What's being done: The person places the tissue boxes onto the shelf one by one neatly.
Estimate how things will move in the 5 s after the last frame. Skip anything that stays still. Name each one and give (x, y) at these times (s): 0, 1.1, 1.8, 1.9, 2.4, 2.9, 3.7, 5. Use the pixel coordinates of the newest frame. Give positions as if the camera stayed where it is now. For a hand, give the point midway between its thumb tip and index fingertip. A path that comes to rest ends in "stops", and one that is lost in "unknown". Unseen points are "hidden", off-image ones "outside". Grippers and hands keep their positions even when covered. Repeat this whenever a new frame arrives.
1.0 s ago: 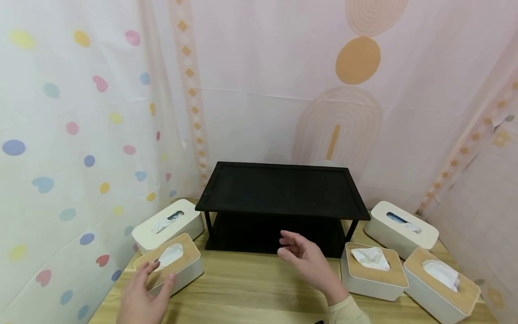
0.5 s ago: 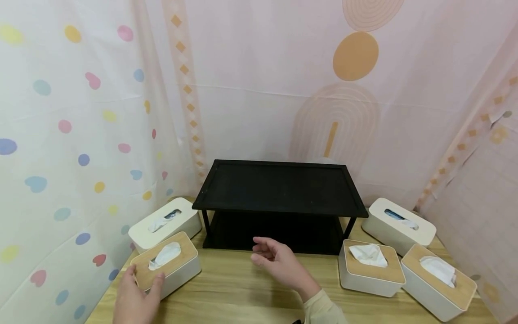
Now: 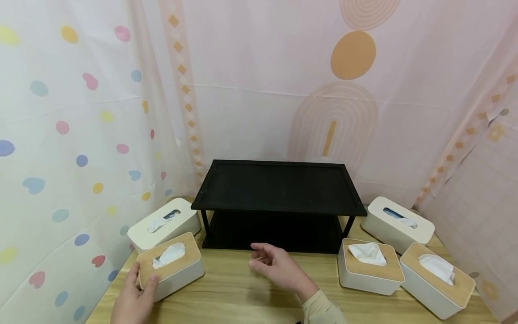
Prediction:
white tissue box with wooden lid: (172, 264) (214, 268) (234, 264) (236, 264) (247, 262) (248, 261) (247, 257) (242, 248)
left hand: (134, 265) (179, 262) (202, 256) (204, 256) (216, 253) (214, 256) (215, 256) (210, 249)
right hand: (238, 253) (236, 261) (247, 259) (248, 259) (259, 256) (261, 257) (260, 256) (252, 249)

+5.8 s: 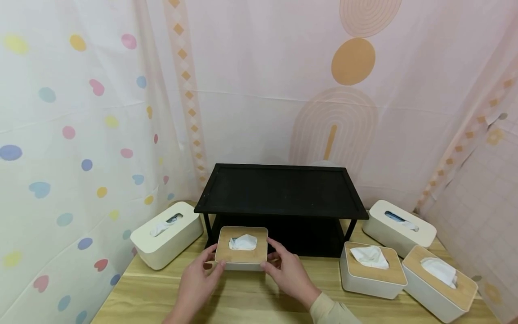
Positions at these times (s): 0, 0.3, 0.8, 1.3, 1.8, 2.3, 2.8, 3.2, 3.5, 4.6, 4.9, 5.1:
white tissue box with wooden lid: (242, 248) (242, 246) (242, 243) (241, 241) (241, 240) (240, 237) (237, 234) stops
right hand: (252, 249) (251, 247) (250, 243) (250, 240) (251, 242) (249, 244) (246, 243) (244, 240) (244, 238) (246, 240) (254, 244) (262, 246)

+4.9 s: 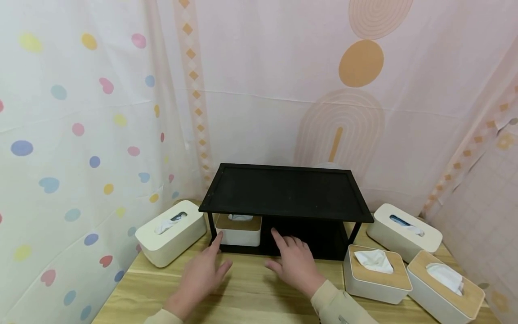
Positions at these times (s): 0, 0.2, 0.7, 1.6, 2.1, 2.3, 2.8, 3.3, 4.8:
white tissue box with wooden lid: (377, 273) (377, 273) (377, 273) (377, 273) (377, 272) (377, 272) (369, 272) (340, 275) (283, 269)
left hand: (215, 245) (222, 247) (252, 266) (298, 291) (314, 287) (315, 284) (324, 288) (308, 289) (249, 269)
right hand: (257, 244) (265, 247) (300, 252) (372, 264) (373, 268) (371, 267) (366, 265) (340, 269) (294, 261)

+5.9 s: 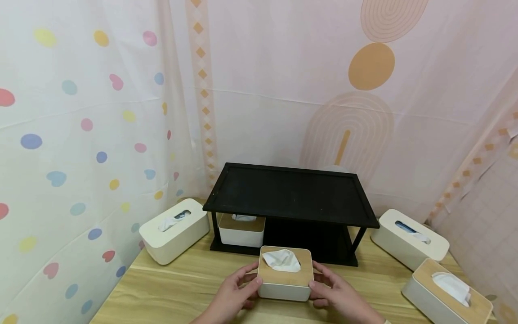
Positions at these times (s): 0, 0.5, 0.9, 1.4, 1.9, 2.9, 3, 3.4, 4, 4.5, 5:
white tissue box with wooden lid: (286, 272) (285, 271) (284, 269) (283, 267) (282, 264) (282, 255) (282, 254) (285, 254) (290, 253) stops
left hand: (248, 268) (249, 268) (247, 267) (247, 265) (248, 265) (248, 258) (249, 258) (253, 261) (259, 263) (258, 273) (259, 276)
right hand: (298, 268) (298, 268) (296, 267) (296, 265) (295, 263) (292, 255) (292, 255) (292, 262) (298, 268) stops

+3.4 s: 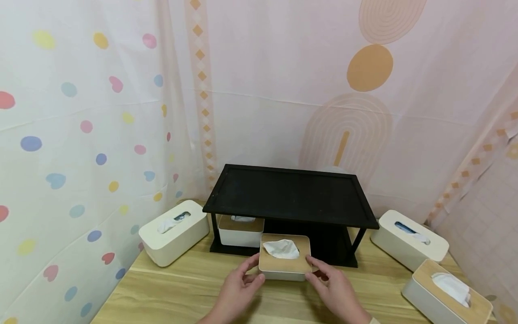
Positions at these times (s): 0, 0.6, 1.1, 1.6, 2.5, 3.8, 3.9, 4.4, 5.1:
white tissue box with wooden lid: (285, 256) (290, 254) (290, 254) (290, 252) (288, 243) (285, 237) stops
left hand: (252, 262) (258, 265) (258, 274) (259, 277) (259, 265) (258, 251) (258, 251) (258, 248) (255, 244)
right hand: (292, 263) (297, 269) (298, 270) (297, 269) (297, 259) (292, 248) stops

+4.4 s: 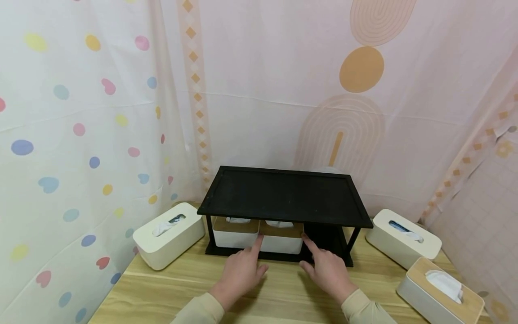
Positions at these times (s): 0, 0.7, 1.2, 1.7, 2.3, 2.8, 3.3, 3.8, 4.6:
left hand: (253, 249) (250, 246) (249, 246) (249, 247) (255, 257) (258, 270) (276, 287) (279, 291) (280, 294)
right hand: (288, 248) (288, 248) (288, 248) (288, 249) (289, 257) (309, 270) (350, 256) (392, 256) (414, 273)

